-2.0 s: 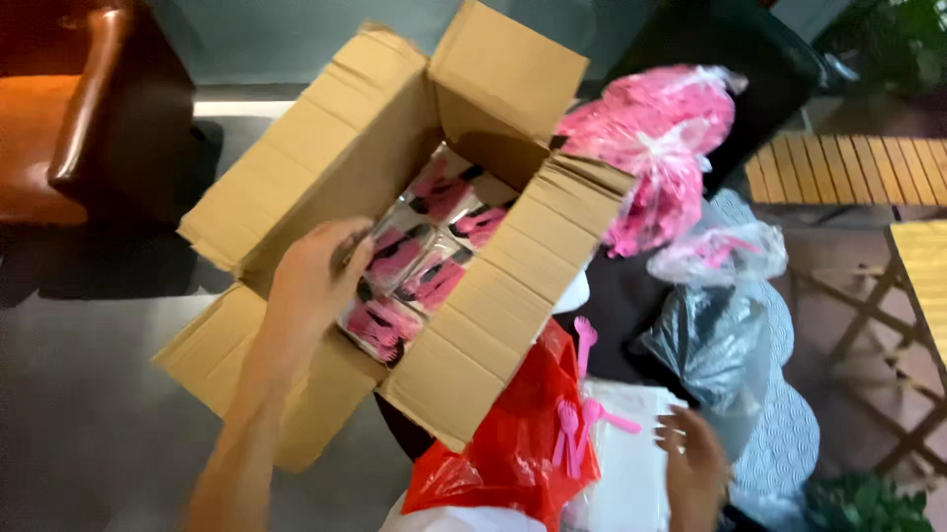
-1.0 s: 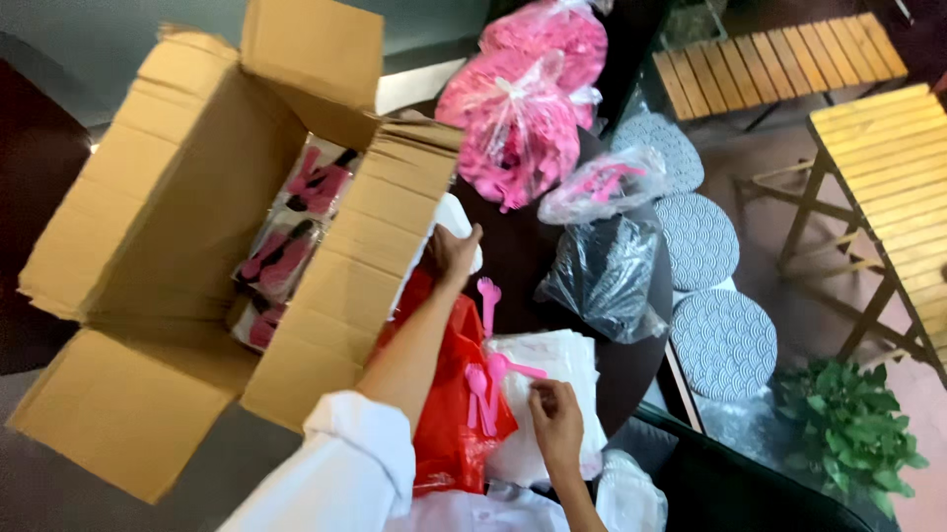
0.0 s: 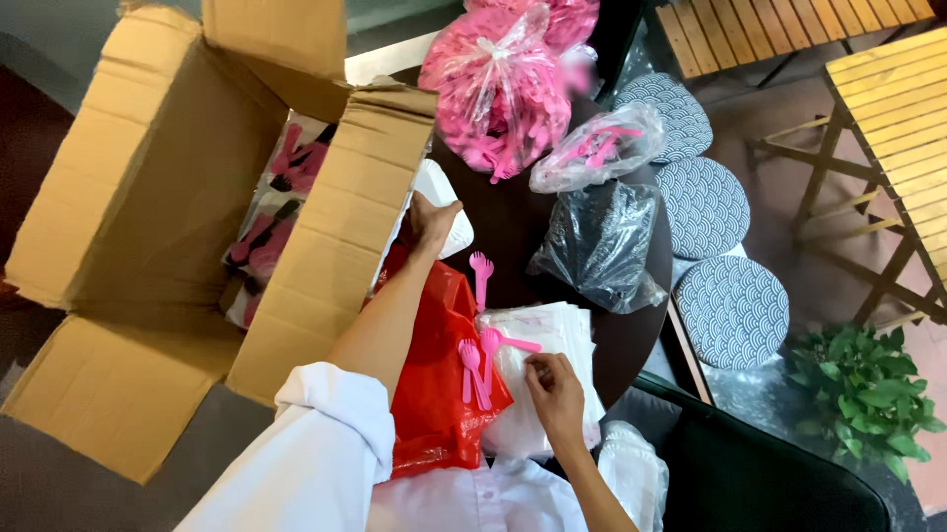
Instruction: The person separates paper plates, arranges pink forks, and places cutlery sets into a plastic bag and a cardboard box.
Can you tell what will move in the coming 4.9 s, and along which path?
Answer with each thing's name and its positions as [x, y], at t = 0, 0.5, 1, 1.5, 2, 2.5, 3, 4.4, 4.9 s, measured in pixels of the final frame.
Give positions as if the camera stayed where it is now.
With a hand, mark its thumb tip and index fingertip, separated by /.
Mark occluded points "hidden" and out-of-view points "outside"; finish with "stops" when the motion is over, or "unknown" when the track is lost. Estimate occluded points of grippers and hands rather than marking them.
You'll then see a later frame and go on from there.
bunch of pink plastic forks: [472, 369] [472, 369] [470, 377] [455, 375] [458, 366] [455, 366] [444, 384] [417, 386] [415, 383]
pink plastic fork: [511, 341] [511, 341] [511, 341] [511, 341] [511, 341] [511, 341] [511, 341] [511, 341] [509, 365]
left hand: [460, 204]/[421, 196] [447, 266]/[435, 251] [476, 375]/[463, 361] [459, 370]/[458, 374] [455, 364]/[455, 356] [444, 368]/[454, 363] [447, 392]/[452, 378] [429, 373]/[426, 380] [427, 375]/[426, 362]
right hand: [527, 366]/[525, 364] [476, 339]/[476, 333] [473, 359]/[471, 347] [539, 272]/[541, 270] [587, 185]/[592, 179] [468, 392]/[470, 377] [442, 415]/[440, 407] [434, 405]/[432, 405] [504, 378]/[514, 380]

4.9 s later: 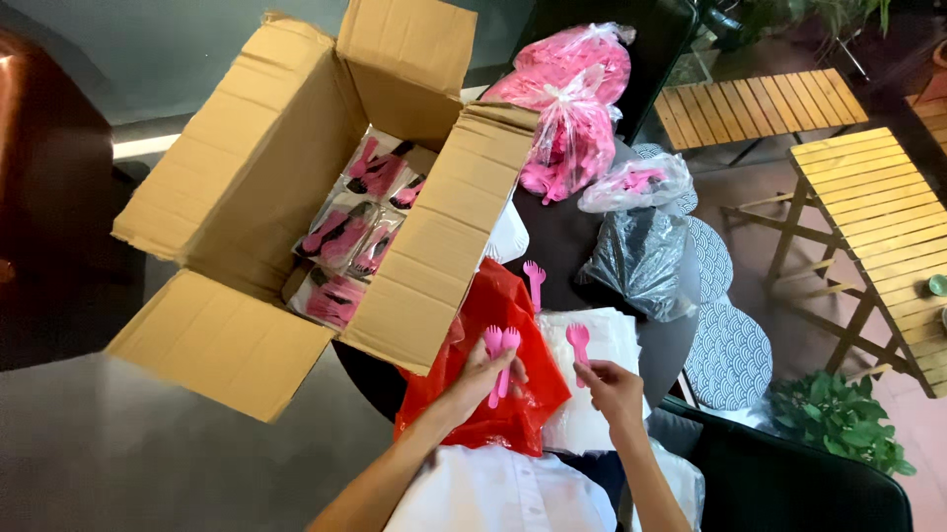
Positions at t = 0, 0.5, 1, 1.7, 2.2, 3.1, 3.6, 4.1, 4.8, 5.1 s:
bunch of pink plastic forks: [500, 359] [523, 364] [508, 361] [475, 366] [463, 373] [510, 346] [509, 376] [532, 363] [496, 391] [493, 410]
pink plastic fork: [579, 352] [554, 364] [555, 363] hidden hidden hidden hidden hidden hidden hidden
left hand: [516, 348]/[510, 340] [540, 351]/[551, 344] [532, 352]/[530, 355] [478, 333]/[489, 331] [475, 345]/[476, 364] [519, 342]/[516, 335] [528, 360]/[538, 377] [529, 379]/[538, 369] [497, 339]/[517, 351] [504, 368]/[521, 375]
right hand: [576, 362]/[581, 366] [553, 385]/[552, 382] [564, 383]/[563, 370] [536, 319]/[529, 328] [541, 279]/[546, 281] [509, 380]/[516, 371] [551, 357]/[546, 346] [554, 336]/[553, 330] [511, 371]/[514, 348] [501, 390]/[494, 365]

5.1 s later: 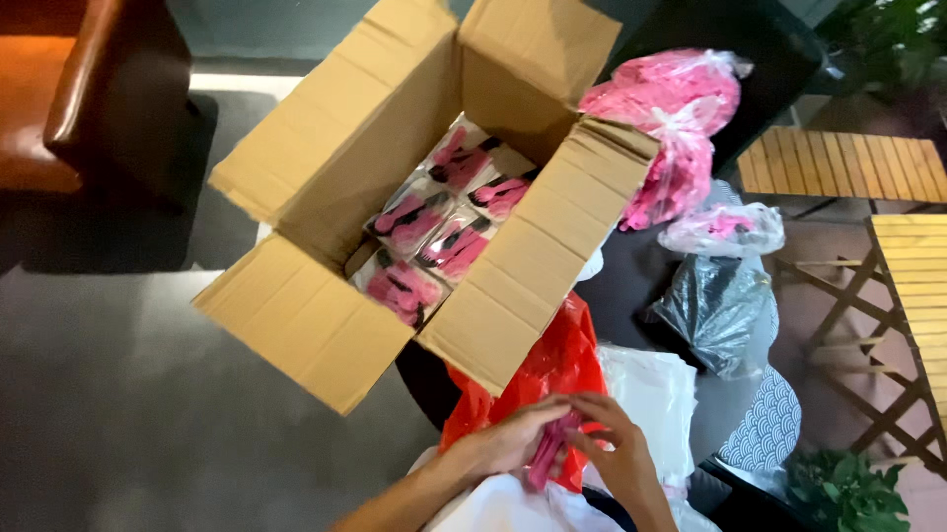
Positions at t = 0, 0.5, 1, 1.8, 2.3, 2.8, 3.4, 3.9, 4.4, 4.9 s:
bunch of pink plastic forks: [550, 446] [559, 413] [655, 373] [666, 391] [633, 414] [598, 423] [624, 431] [616, 430] [619, 432] [626, 435]
left hand: [568, 405]/[584, 416] [561, 388]/[584, 394] [664, 365]/[669, 336] [691, 385]/[673, 366] [650, 419]/[649, 403] [615, 438]/[614, 417] [635, 438]/[629, 413] [624, 426]/[626, 409] [630, 433]/[627, 410] [631, 421]/[632, 426]
right hand: [564, 430]/[559, 401] [576, 421]/[588, 392] [661, 379]/[663, 357] [666, 392]/[663, 377] [659, 405]/[661, 397] [623, 421]/[620, 411] [665, 432]/[661, 422] [646, 432]/[652, 419] stops

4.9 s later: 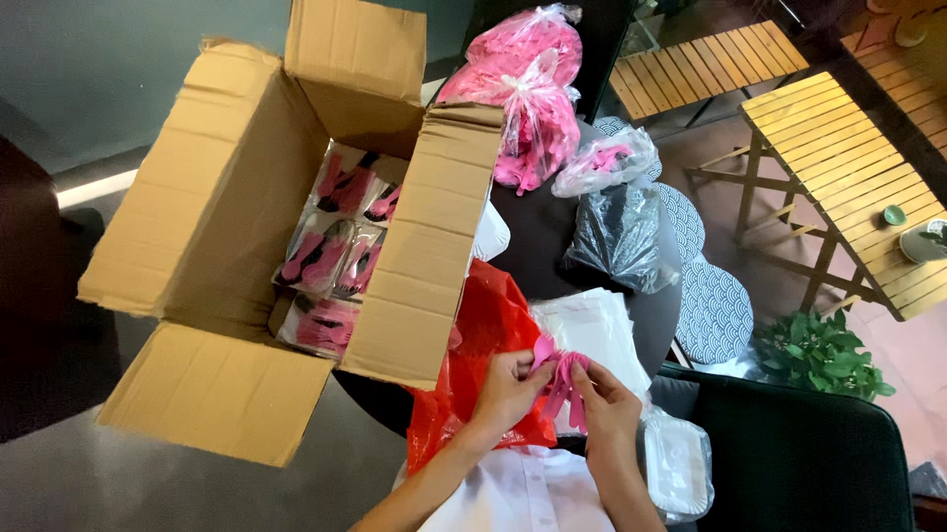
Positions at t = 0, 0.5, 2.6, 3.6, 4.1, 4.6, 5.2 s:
bunch of pink plastic forks: [559, 375] [574, 370] [504, 355] [522, 317] [508, 346] [493, 375] [519, 365]
left hand: [557, 362]/[561, 365] [562, 347]/[571, 334] [519, 362]/[513, 330] [526, 304]/[522, 284] unknown
right hand: [576, 366]/[579, 357] [586, 352]/[589, 344] [553, 248]/[549, 263] [545, 330]/[538, 355] [540, 210]/[543, 211] [547, 184]/[546, 195] [575, 329]/[560, 318]

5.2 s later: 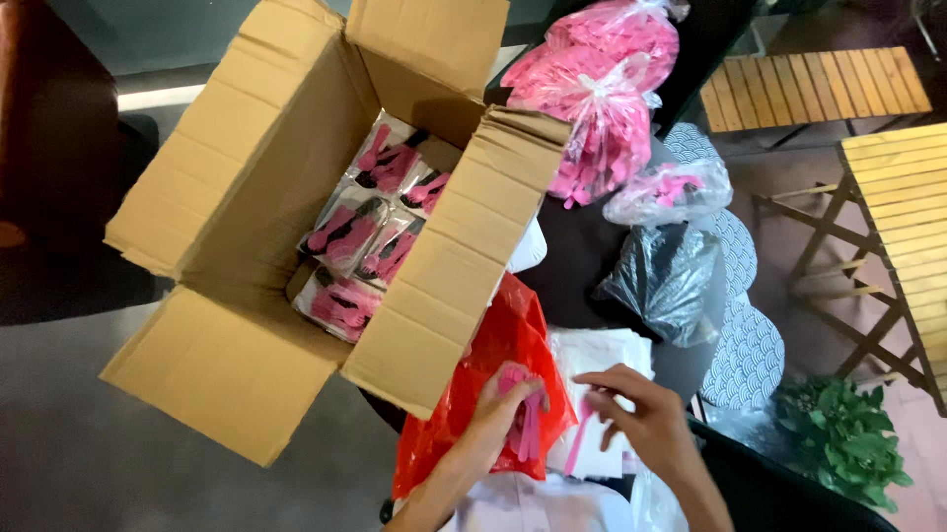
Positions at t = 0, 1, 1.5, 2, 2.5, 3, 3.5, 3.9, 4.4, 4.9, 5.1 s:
bunch of pink plastic forks: [521, 406] [531, 474] [513, 423] [517, 446] [509, 440] [527, 454] [534, 475] [535, 472] [531, 472] [541, 464] [539, 461]
left hand: [540, 380]/[530, 376] [546, 390]/[564, 422] [521, 383]/[531, 382] [524, 384]/[538, 385] [517, 382]/[533, 390] [540, 417]/[556, 405] [549, 457]/[571, 420] [553, 465]/[568, 418] [541, 432]/[573, 421] [549, 455]/[560, 403] [553, 464]/[563, 407]
right hand: [588, 394]/[575, 376] [542, 426]/[548, 414] [503, 457]/[511, 426] [498, 485]/[526, 424] [495, 488]/[519, 431] [511, 473]/[499, 470] [530, 486]/[517, 468] [521, 487]/[517, 462] [510, 476]/[504, 459] [529, 474]/[518, 457] [529, 471]/[516, 475]

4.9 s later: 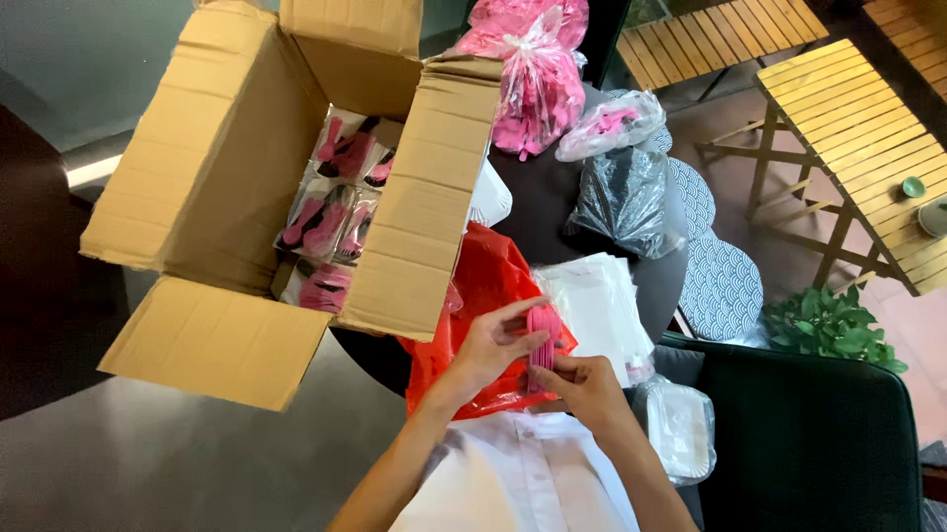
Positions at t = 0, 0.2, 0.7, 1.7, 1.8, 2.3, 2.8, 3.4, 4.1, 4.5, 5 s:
bunch of pink plastic forks: [542, 346] [539, 344] [529, 342] [495, 320] [493, 318] [486, 311] stops
stack of white paper plates: [491, 195] [491, 195] [491, 195] [491, 195] [491, 195] [491, 195] [491, 195] [484, 174] [570, 236] [548, 294] [577, 317]
left hand: [546, 335]/[547, 296] [552, 340]/[550, 294] [544, 338]/[543, 305] [500, 315]/[500, 324] [497, 311]/[497, 321] [490, 307]/[460, 278] [514, 173]/[460, 174] [502, 175]/[453, 170] [588, 240]/[540, 203] [562, 310]/[527, 245] [588, 331]/[559, 258]
right hand: [534, 367]/[522, 361] [535, 368]/[524, 377] [526, 370]/[515, 366] [536, 357]/[539, 349] [552, 360]/[551, 354] [583, 367]/[575, 367] [602, 350]/[595, 349] [603, 313]/[594, 317] [602, 273]/[597, 252] [571, 333]/[564, 305] [594, 344]/[592, 326]

